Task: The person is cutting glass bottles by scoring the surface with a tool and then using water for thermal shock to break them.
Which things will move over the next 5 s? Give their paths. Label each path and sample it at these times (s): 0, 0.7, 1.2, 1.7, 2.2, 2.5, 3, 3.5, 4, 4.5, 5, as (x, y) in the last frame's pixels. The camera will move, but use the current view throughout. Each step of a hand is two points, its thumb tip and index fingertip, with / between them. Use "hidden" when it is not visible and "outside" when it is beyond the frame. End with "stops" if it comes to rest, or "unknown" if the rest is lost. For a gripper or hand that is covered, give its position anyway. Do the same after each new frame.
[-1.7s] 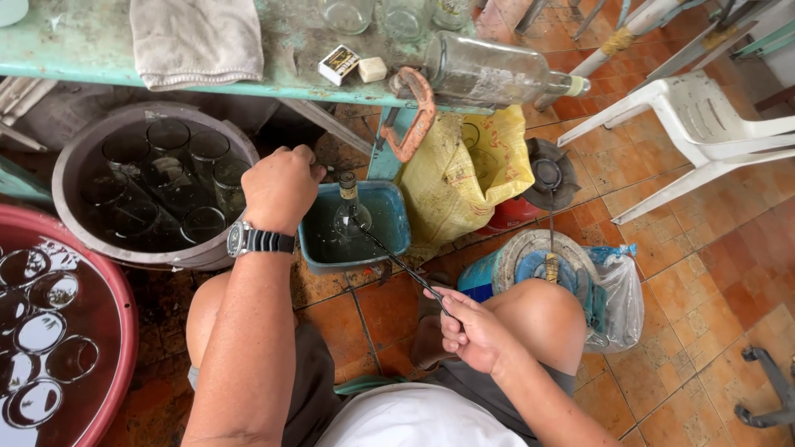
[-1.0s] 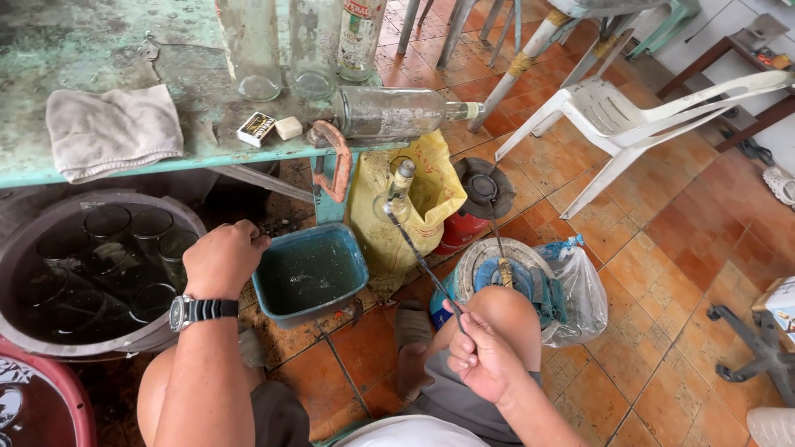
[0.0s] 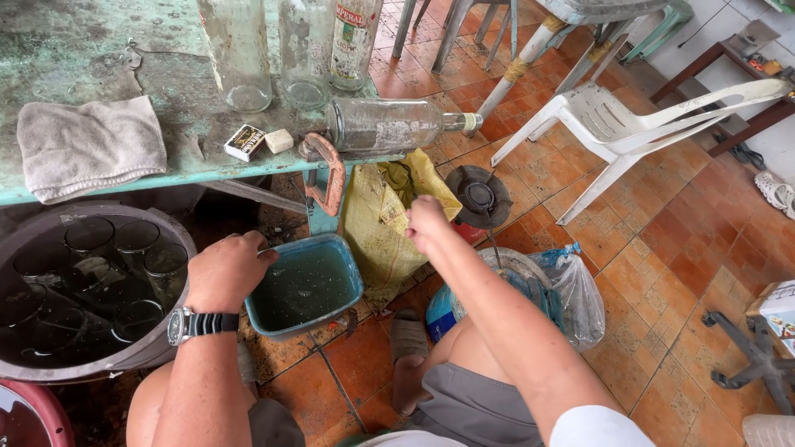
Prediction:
black metal hooked rod: (409, 196) (421, 208) (437, 217) (442, 229) (333, 272) hidden hidden hidden hidden hidden hidden
left hand: (273, 249)/(258, 244) (281, 252)/(266, 247) (285, 248)/(272, 241) (269, 248)/(254, 246) (272, 237)/(255, 233) (273, 233)/(254, 228) (263, 236)/(243, 228) (258, 243)/(236, 237) (261, 244)/(240, 237) (269, 246)/(248, 239) (271, 246)/(250, 241)
right hand: (419, 207)/(420, 201) (439, 233)/(436, 227) (466, 259)/(460, 244) (498, 294)/(486, 276) (368, 288)/(368, 282) (345, 283)/(342, 278) (315, 288)/(320, 288) (314, 285)/(323, 288) (316, 284)/(324, 292) (307, 285)/(314, 290) (304, 300)/(315, 307)

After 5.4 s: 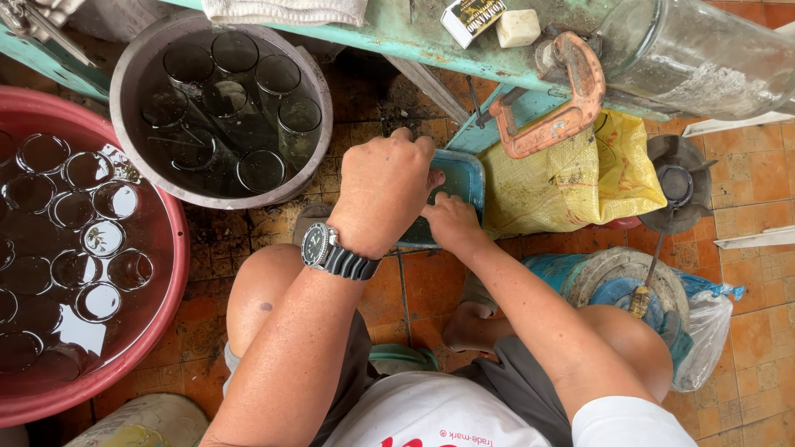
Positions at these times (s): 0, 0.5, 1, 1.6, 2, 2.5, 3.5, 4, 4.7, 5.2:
black metal hooked rod: hidden hidden hidden (471, 222) (491, 232) (476, 227) hidden hidden hidden hidden
left hand: (437, 177)/(417, 159) (439, 178)/(421, 162) (443, 178)/(424, 159) (444, 176)/(426, 158) (444, 176)/(426, 159) (446, 180)/(426, 161) (430, 176)/(414, 158) (429, 178)/(421, 161) (431, 184)/(427, 165) (438, 194)/(426, 169)
right hand: (428, 216)/(436, 221) (442, 206)/(444, 211) (461, 220)/(463, 220) (518, 241)/(515, 246) (543, 256)/(536, 256) (517, 244)/(515, 254) (442, 206)/(448, 217) (446, 201)/(452, 206) (456, 215)/(459, 217) (464, 209)/(465, 221)

